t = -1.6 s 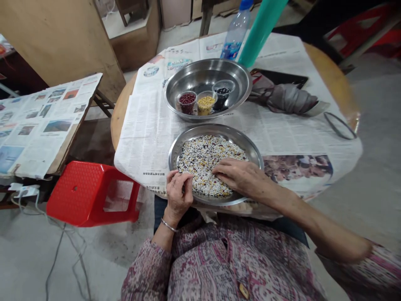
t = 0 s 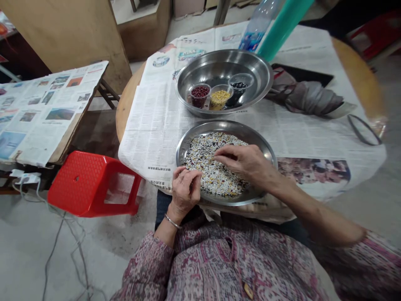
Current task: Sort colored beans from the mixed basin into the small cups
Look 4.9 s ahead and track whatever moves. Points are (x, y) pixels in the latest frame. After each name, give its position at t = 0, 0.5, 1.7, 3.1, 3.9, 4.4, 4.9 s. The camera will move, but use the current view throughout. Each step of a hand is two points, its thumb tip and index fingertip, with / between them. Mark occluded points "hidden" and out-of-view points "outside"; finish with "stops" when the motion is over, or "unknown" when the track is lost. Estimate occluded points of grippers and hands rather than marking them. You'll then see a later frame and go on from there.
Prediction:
right hand: (215, 157)/(214, 161) (224, 151)/(220, 149) (220, 109)/(215, 110) (219, 158)/(215, 162) (217, 157)/(215, 160) (224, 87)/(220, 88) (212, 161)/(207, 164)

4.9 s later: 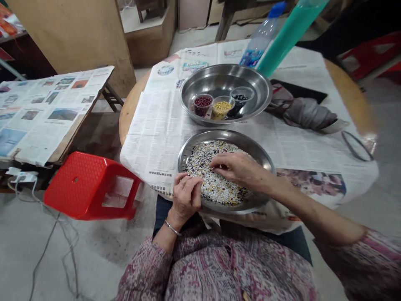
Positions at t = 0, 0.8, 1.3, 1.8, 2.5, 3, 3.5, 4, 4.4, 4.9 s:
left hand: (199, 183)/(204, 182) (197, 182)/(203, 180) (200, 183)/(202, 182) (199, 183)/(202, 182) (197, 183)/(202, 180) (196, 183)/(201, 180) (191, 184)/(196, 177) stops
right hand: (213, 168)/(209, 171) (212, 172)/(207, 176) (206, 175)/(204, 179) (206, 177)/(204, 181) (226, 172)/(223, 171) (212, 192)/(209, 193) (209, 177)/(214, 184) (213, 175)/(213, 180) (241, 114)/(239, 116) (248, 77)/(233, 94)

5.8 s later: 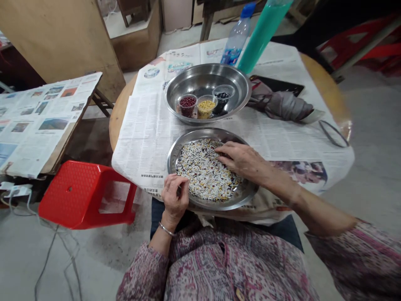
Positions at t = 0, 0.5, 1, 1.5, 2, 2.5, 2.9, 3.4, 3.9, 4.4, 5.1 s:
small bunch of yellow beans: hidden hidden (222, 160) (214, 168) (214, 168) (217, 162) hidden hidden hidden hidden hidden
left hand: (186, 181)/(188, 181) (187, 182)/(188, 181) (186, 182)/(189, 181) (186, 182)/(189, 181) (187, 182)/(189, 182) (187, 182)/(189, 182) (186, 182)/(188, 182) (185, 183)/(188, 183) (186, 182)/(187, 178) (189, 181)/(185, 174) (188, 99)/(191, 99)
right hand: (218, 156)/(212, 154) (220, 156)/(215, 158) (215, 155)/(215, 155) (209, 162)/(207, 162) (212, 165)/(208, 164) (216, 153)/(211, 155) (234, 79)/(223, 86) (216, 74)/(202, 93) (209, 124)/(210, 128) (193, 179)/(193, 183) (236, 178)/(233, 173)

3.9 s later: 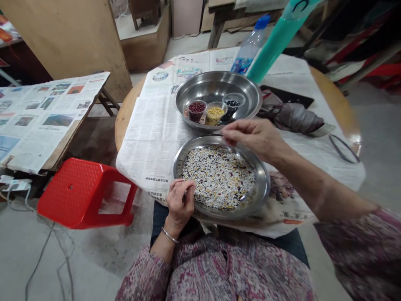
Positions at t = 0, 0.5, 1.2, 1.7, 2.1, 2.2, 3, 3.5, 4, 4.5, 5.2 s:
left hand: (192, 187)/(194, 184) (196, 187)/(192, 179) (199, 104)/(202, 104) (219, 161)/(221, 160) (241, 186)/(243, 166) (243, 188)/(246, 173) (213, 198)/(216, 199) (196, 169)/(202, 169) (204, 184)/(210, 182) (217, 188)/(220, 184) (206, 175)/(214, 173)
right hand: (220, 131)/(220, 134) (201, 185)/(200, 189) (244, 186)/(241, 181) (247, 184)/(242, 178) (256, 184)/(252, 172) (257, 184)/(252, 172) (254, 184)/(249, 173) (243, 180)/(241, 176) (225, 156)/(220, 156) (220, 155)/(219, 158) (219, 165)/(213, 165)

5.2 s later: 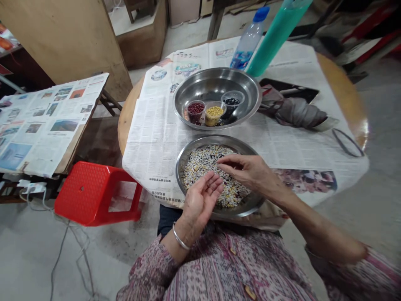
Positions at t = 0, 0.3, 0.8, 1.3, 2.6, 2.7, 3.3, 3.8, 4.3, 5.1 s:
left hand: (207, 176)/(214, 174) (209, 179)/(215, 177) (210, 178)/(216, 177) (209, 178)/(217, 176) (212, 190)/(220, 190) (212, 190)/(220, 190) (215, 193)/(219, 189) (216, 195)/(218, 193) (217, 197)/(220, 196) (217, 198)/(221, 197)
right hand: (219, 166)/(214, 166) (216, 157)/(210, 158) (223, 158)/(219, 159) (228, 164)/(223, 164) (206, 168)/(205, 171) (206, 167)/(207, 169) (212, 159)/(214, 158) (219, 109)/(211, 111) (201, 170)/(196, 169) (197, 172)/(196, 176)

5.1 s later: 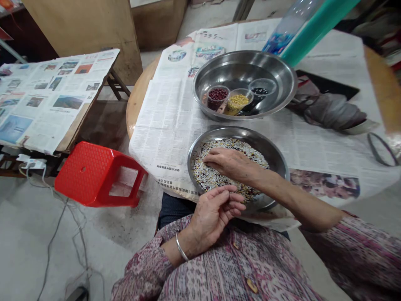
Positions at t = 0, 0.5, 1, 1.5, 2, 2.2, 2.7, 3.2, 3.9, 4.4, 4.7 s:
left hand: (233, 189)/(236, 189) (234, 190)/(237, 190) (234, 190)/(236, 190) (230, 185)/(233, 182) (211, 172)/(226, 172) (222, 176)/(231, 173) (238, 194)/(238, 188) (236, 201)/(237, 197) (234, 201)/(238, 197) (235, 201)/(237, 198) (235, 206)/(240, 202)
right hand: (208, 163)/(206, 167) (209, 163)/(208, 167) (217, 156)/(215, 158) (227, 154)/(224, 157) (228, 184)/(217, 183) (233, 171)/(225, 171) (251, 93)/(246, 92) (215, 163)/(211, 166) (208, 163)/(208, 165) (210, 164)/(210, 167) (202, 177)/(201, 181)

